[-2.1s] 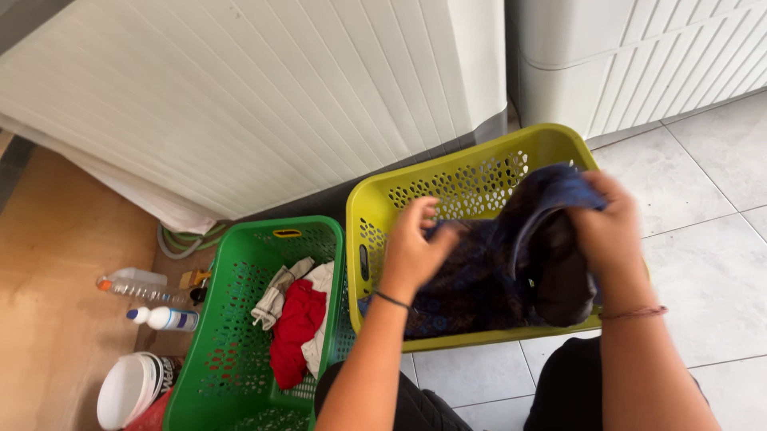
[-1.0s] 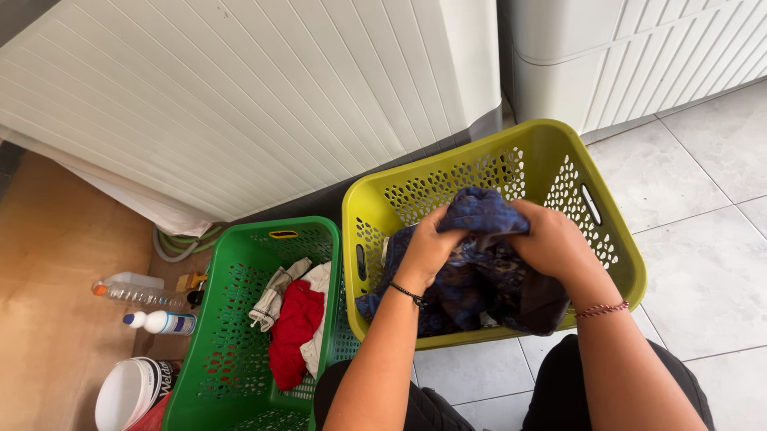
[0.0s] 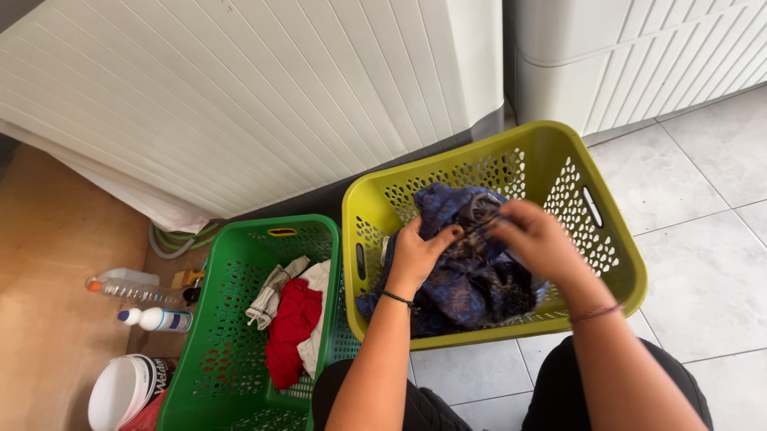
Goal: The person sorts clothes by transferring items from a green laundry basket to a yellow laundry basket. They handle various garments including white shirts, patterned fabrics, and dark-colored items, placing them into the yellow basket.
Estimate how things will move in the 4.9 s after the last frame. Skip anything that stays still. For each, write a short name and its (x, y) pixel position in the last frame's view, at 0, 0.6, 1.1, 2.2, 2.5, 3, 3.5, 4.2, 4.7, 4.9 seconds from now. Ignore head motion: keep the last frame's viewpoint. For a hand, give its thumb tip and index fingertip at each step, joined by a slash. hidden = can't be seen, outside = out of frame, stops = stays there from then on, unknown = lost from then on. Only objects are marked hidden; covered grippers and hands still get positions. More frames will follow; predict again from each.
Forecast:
blue patterned garment with dark lining: (470, 257) (483, 241) (490, 229) (475, 276) (458, 266) (454, 272) (442, 278) (451, 261) (456, 232) (443, 236)
left hand: (459, 230)/(446, 216) (419, 232)/(401, 215) (402, 201)/(401, 191) (434, 212)/(448, 204) (416, 206)/(434, 197) (405, 228)/(416, 224) (394, 226)/(415, 226) (374, 259)/(376, 258) (482, 274)/(467, 249) (473, 266)/(465, 246)
right hand: (491, 230)/(489, 228) (621, 184)/(615, 189) (646, 182)/(670, 164) (496, 240)/(494, 225) (477, 290)/(463, 240) (460, 252)/(454, 239) (460, 258)/(452, 243) (536, 201)/(538, 199) (500, 204)/(482, 192) (478, 221)/(467, 204)

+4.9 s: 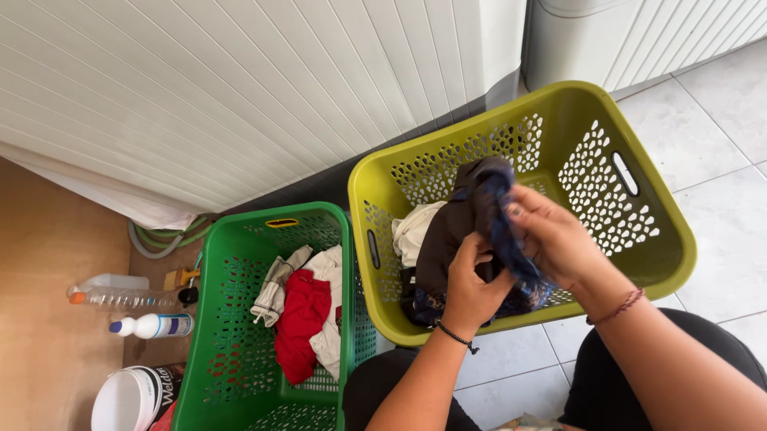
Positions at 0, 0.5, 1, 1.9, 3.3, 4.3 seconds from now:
blue patterned garment with dark lining: (473, 230) (484, 243) (487, 224) (498, 244) (499, 230) (515, 212)
left hand: (511, 262)/(500, 240) (451, 241)/(459, 240) (503, 272)/(496, 254) (444, 227)/(446, 216) (400, 220)/(412, 223) (464, 231)/(468, 221)
right hand: (515, 211)/(497, 191) (488, 253)/(477, 240) (537, 200)/(538, 213) (537, 222)/(538, 190) (560, 184)/(554, 160) (570, 186)/(565, 192)

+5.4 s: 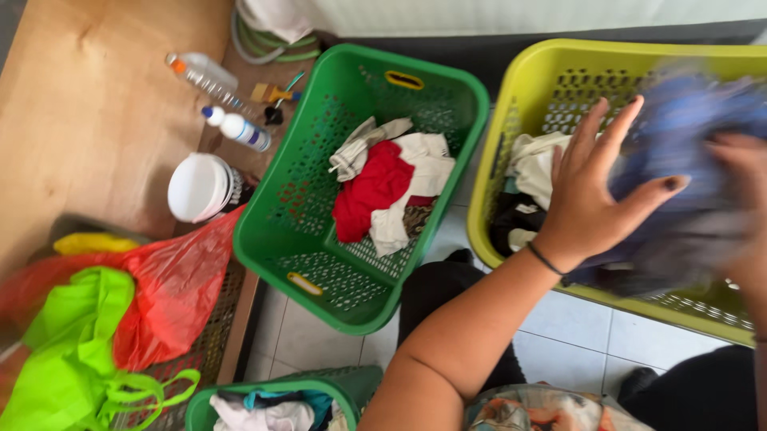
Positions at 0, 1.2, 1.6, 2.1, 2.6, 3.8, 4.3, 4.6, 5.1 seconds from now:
blue patterned garment with dark lining: (677, 186) (618, 224) stops
brown and orange batik shirt: (417, 218) (417, 218) (417, 218) (421, 208) (399, 192) (523, 230) (763, 167) outside (673, 228)
left hand: (671, 182)/(636, 119) (457, 174)/(454, 150) (434, 234)/(425, 214) (424, 225)/(425, 222) (397, 208)/(394, 209) (594, 389)/(602, 381) (558, 280)/(565, 252) (546, 209)/(546, 178) (553, 197)/(562, 190)
right hand: (633, 247)/(654, 175) (567, 272)/(576, 272) (574, 276)/(583, 272) (566, 281)/(576, 276) (559, 276)/(570, 276) (579, 257)/(571, 246) outside (685, 222)/(690, 205) (619, 241)/(636, 229)

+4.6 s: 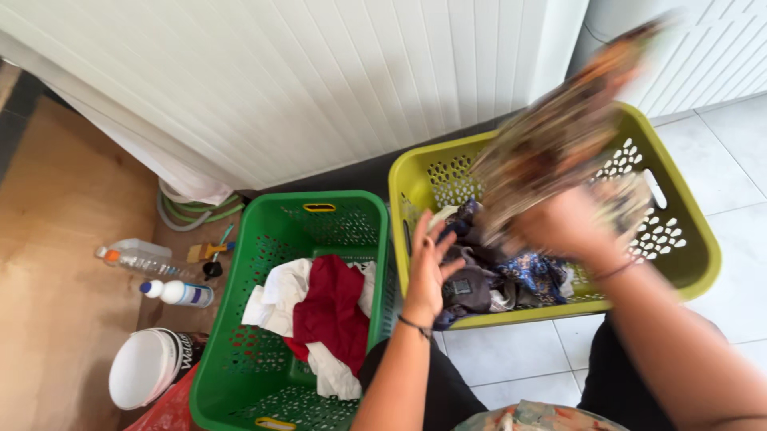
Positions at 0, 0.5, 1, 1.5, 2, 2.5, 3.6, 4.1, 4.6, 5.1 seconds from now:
brown and orange batik shirt: (557, 162) (504, 244) (506, 238) (574, 190) (518, 226) (509, 221) (480, 236) (538, 245) (544, 241) (517, 253)
left hand: (445, 246)/(437, 224) (454, 236)/(459, 228) (456, 233)/(462, 227) (478, 251)/(480, 236) (481, 228)/(487, 216) (385, 236)/(390, 212) (336, 239)/(349, 231) (280, 288)/(296, 259) (338, 209)/(355, 200) (340, 216)/(355, 213)
right hand: (528, 221)/(524, 209) (508, 250)/(516, 238) (532, 226)/(524, 208) (641, 125)/(634, 104) (517, 214)/(520, 200) (578, 174)/(578, 163) (588, 178)/(584, 173) outside (726, 138)/(719, 138) (625, 159)/(625, 176)

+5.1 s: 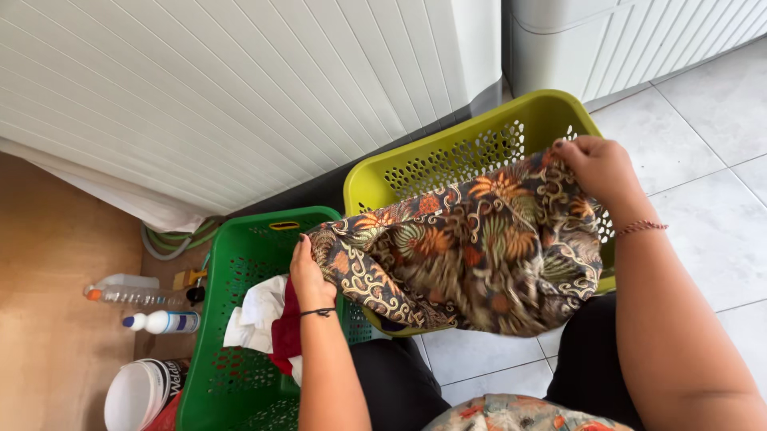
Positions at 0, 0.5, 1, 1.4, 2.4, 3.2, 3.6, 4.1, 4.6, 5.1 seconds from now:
left hand: (302, 232)/(316, 226) (437, 263)/(435, 243) (445, 261)/(444, 251) (449, 259)/(448, 255) (457, 251)/(459, 244) (458, 233)/(461, 229) (464, 239)/(468, 234) (464, 243)/(467, 240) (456, 238)/(459, 234) (458, 236)/(460, 235)
right hand: (558, 149)/(563, 164) (484, 238)/(477, 230) (482, 250)/(486, 245) (484, 241)/(484, 235) (485, 246)/(480, 243) (490, 235)/(481, 231) (483, 236)/(479, 239) (469, 230)/(472, 227) (471, 231)/(470, 229) (461, 239)/(465, 234)

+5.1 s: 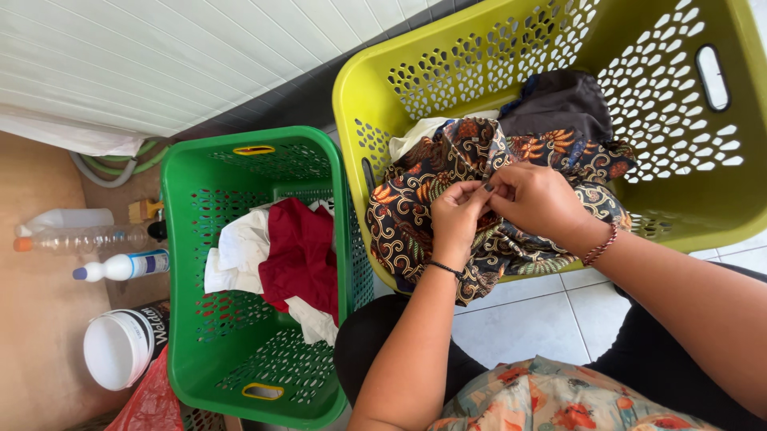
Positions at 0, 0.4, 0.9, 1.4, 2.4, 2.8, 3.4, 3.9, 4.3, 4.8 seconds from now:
left hand: (485, 186)/(486, 184) (473, 188)/(475, 182) (467, 182)/(453, 172) (407, 169)/(393, 156) (421, 170)/(412, 167) (430, 172)/(421, 168) (441, 175)/(430, 171) (467, 185)/(461, 184) (490, 199)/(481, 183) (479, 189)/(475, 177)
right hand: (495, 197)/(500, 190) (491, 197)/(495, 185) (491, 195)/(491, 186) (522, 197)/(520, 193) (522, 213)/(528, 198) (488, 199)/(494, 189) (482, 203)/(495, 186) (490, 185)/(489, 187) (494, 190)/(482, 187) (489, 204)/(489, 183)

